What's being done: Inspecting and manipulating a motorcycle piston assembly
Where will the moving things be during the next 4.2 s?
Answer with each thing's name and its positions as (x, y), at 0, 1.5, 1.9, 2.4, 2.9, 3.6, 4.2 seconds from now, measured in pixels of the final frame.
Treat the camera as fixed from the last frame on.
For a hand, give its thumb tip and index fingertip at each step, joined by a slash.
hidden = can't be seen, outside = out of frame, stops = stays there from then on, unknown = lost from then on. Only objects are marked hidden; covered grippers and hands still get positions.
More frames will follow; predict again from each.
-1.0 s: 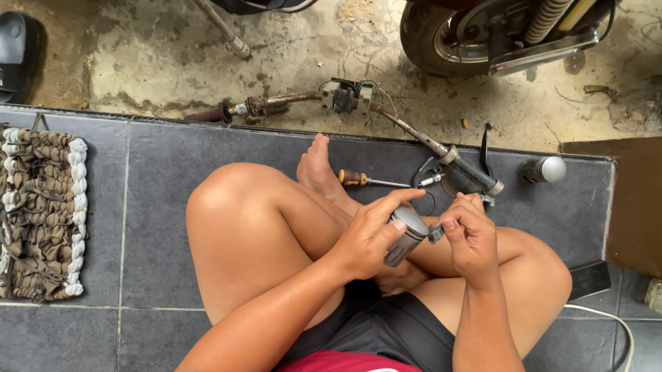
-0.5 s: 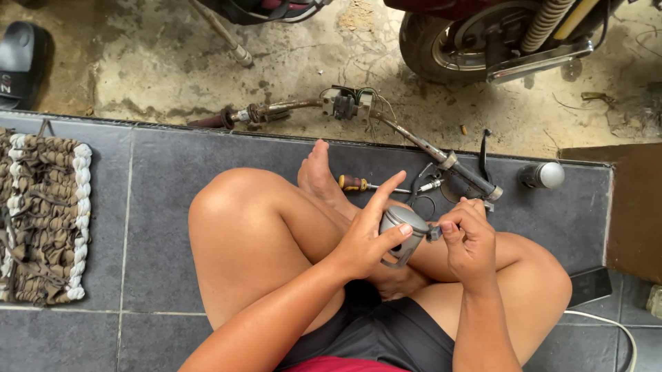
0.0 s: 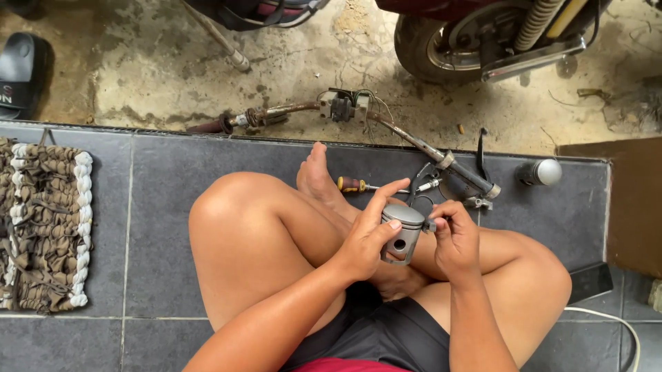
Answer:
silver metal piston: (400, 234) (393, 225) stops
small blue cleaning brush: (429, 225) (421, 219) (413, 225) (413, 225) stops
left hand: (395, 221)/(405, 180) (384, 216)/(390, 176) (394, 218)/(391, 173) (391, 215)/(378, 169) (389, 212)/(389, 176) (384, 210)/(392, 177) (385, 207)/(391, 177)
right hand: (441, 218)/(430, 218) (422, 218)/(417, 227) (420, 223)/(420, 232) (421, 221)/(420, 232) (423, 217)/(421, 224) stops

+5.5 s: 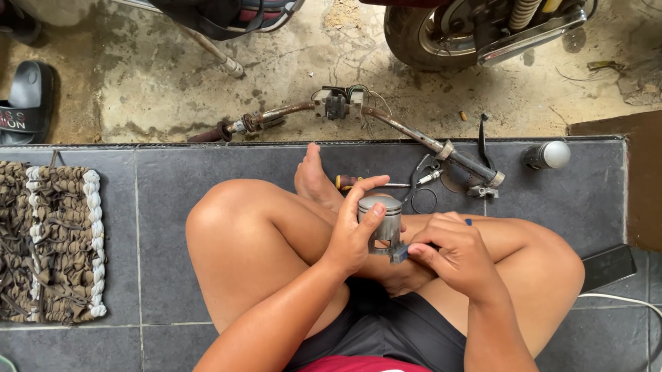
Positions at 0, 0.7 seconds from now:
small blue cleaning brush: (399, 253) (406, 234)
right hand: (408, 244)/(412, 253) (416, 225)/(415, 236)

